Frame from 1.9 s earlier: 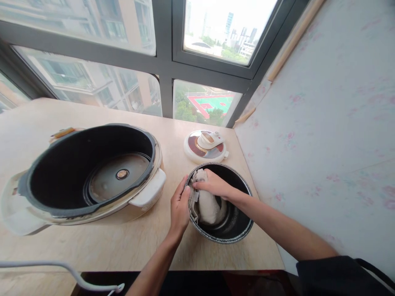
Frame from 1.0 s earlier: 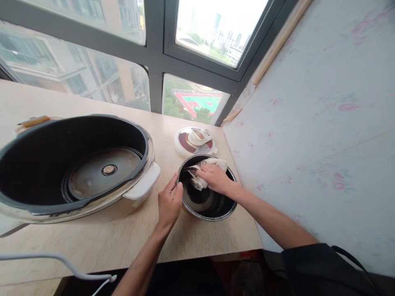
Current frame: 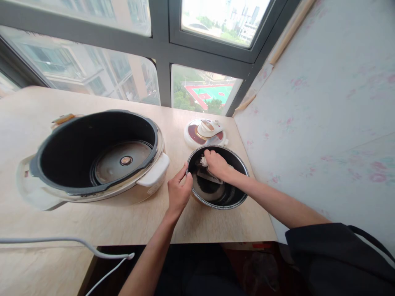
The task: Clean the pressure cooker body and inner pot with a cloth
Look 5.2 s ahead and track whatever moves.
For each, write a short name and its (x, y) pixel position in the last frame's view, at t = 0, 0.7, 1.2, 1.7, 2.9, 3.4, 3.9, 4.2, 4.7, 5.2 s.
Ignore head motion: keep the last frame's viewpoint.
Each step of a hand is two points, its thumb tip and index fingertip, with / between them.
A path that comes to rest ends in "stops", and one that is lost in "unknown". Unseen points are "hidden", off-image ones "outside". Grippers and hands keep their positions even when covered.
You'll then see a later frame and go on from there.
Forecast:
beige patterned cloth: (206, 169) (214, 187) (207, 174) (204, 180) (199, 157) (208, 188) (217, 169) (202, 171) (211, 190) (230, 172)
left hand: (190, 173)/(189, 163) (191, 173)/(188, 159) (191, 174)/(188, 159) (190, 171)/(188, 159) (189, 168)/(189, 159) (185, 168)/(181, 159) (191, 169)/(189, 152) (192, 170)/(197, 153) (190, 166)/(190, 155) (194, 169)/(192, 157)
right hand: (212, 163)/(206, 159) (224, 192)/(210, 170) (216, 173)/(213, 161) (201, 184)/(194, 176) (204, 158)/(201, 146) (213, 197)/(204, 184) (219, 160)/(219, 155) (197, 165)/(197, 156) (216, 197)/(207, 191) (230, 177)/(225, 179)

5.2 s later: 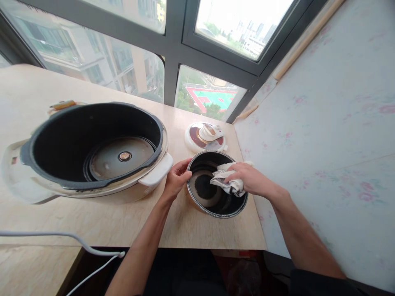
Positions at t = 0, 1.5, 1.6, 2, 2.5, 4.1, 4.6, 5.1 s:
beige patterned cloth: (229, 179) (205, 174) (201, 176) (208, 192) (234, 193) (224, 192) (233, 198) (231, 188)
black and copper inner pot: (217, 184) (220, 190) (221, 190) (220, 190) (226, 199) stops
left hand: (194, 172)/(193, 159) (194, 170)/(194, 161) (194, 170)/(193, 160) (192, 168)/(193, 159) (223, 197)/(211, 165) (239, 198)/(219, 170) unknown
right hand: (228, 184)/(223, 185) (210, 175)/(207, 168) (205, 183)/(199, 172) (218, 192)/(206, 184) (246, 199)/(245, 179) (247, 172)/(223, 169) (247, 179)/(239, 175) (265, 165)/(249, 165)

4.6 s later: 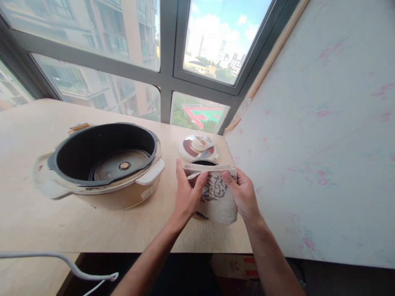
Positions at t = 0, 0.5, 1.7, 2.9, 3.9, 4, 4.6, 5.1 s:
beige patterned cloth: (214, 192) (214, 185) (203, 189) (201, 185) (199, 174) (214, 176) (236, 179) (201, 184)
right hand: (223, 174)/(219, 173) (236, 161)/(228, 164) (214, 183)/(207, 176) (214, 187)/(209, 178) (212, 195)/(211, 174) (211, 194)/(210, 173) (232, 166)/(231, 167) (196, 176)/(203, 172)

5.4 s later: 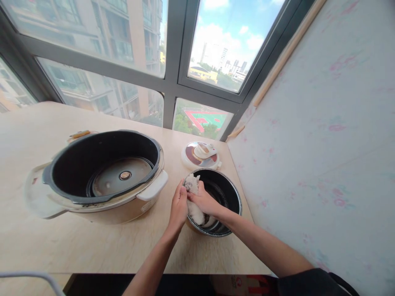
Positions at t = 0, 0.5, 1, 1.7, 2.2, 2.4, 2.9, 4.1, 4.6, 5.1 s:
beige patterned cloth: (194, 198) (215, 216) (206, 178) (206, 196) (215, 192) (209, 190) (203, 213) (212, 178) (225, 197) (199, 179)
right hand: (185, 195)/(191, 185) (225, 217)/(210, 215) (195, 187)/(195, 187) (203, 200)/(195, 205) (213, 186)/(222, 180) (207, 185)/(216, 178) (202, 224)/(192, 207) (212, 177)/(215, 172) (229, 192)/(234, 187) (198, 178)/(203, 172)

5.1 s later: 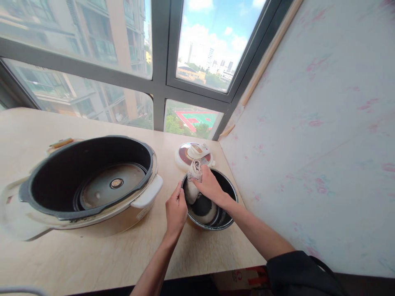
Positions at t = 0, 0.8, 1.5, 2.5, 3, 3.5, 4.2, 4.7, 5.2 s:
beige patterned cloth: (194, 180) (208, 194) (208, 215) (204, 188) (200, 203) (202, 204) (225, 188) (257, 202) (252, 212)
black and copper inner pot: (209, 199) (209, 197) (208, 196) (208, 195) (208, 195) (208, 195) (206, 195) (209, 195) (206, 192)
left hand: (181, 190)/(182, 181) (181, 189)/(182, 181) (181, 189)/(181, 181) (181, 191)/(181, 182) (180, 190)/(181, 182) (181, 190)/(181, 182) (182, 191)/(181, 182) (220, 227)/(213, 222) (209, 203)/(206, 203)
right hand: (193, 179)/(198, 173) (206, 188)/(206, 182) (208, 223)/(199, 220) (190, 197)/(185, 192) (209, 213)/(203, 195) (209, 215)/(202, 198) (220, 195)/(219, 184) (251, 204)/(251, 194) (253, 212)/(249, 201)

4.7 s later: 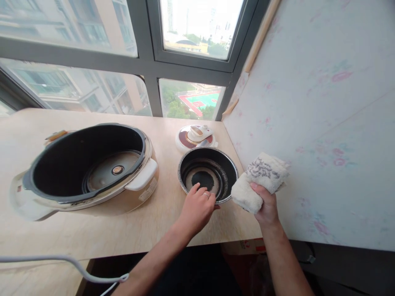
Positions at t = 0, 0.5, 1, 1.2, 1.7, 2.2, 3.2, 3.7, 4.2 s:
beige patterned cloth: (259, 179) (254, 189) (218, 187) (223, 183) (234, 172) (238, 187) (227, 210) (232, 207) (231, 187)
black and copper inner pot: (208, 176) (203, 172) (197, 172) (194, 175) (195, 182) (202, 184) (197, 190) (196, 187) (192, 194)
left hand: (220, 205)/(213, 201) (206, 183)/(204, 184) (202, 175)/(204, 176) (198, 175)/(198, 179) (192, 186)/(186, 192) (204, 194)/(193, 196) (192, 221)/(190, 222) (216, 213)/(215, 216) (197, 200)/(199, 199)
right hand: (252, 182)/(254, 172) (255, 190)/(252, 179) (215, 193)/(220, 182) (219, 184)/(222, 172) (234, 163)/(228, 162) (242, 180)/(236, 176) (230, 209)/(228, 200) (231, 207)/(228, 199) (228, 184)/(229, 172)

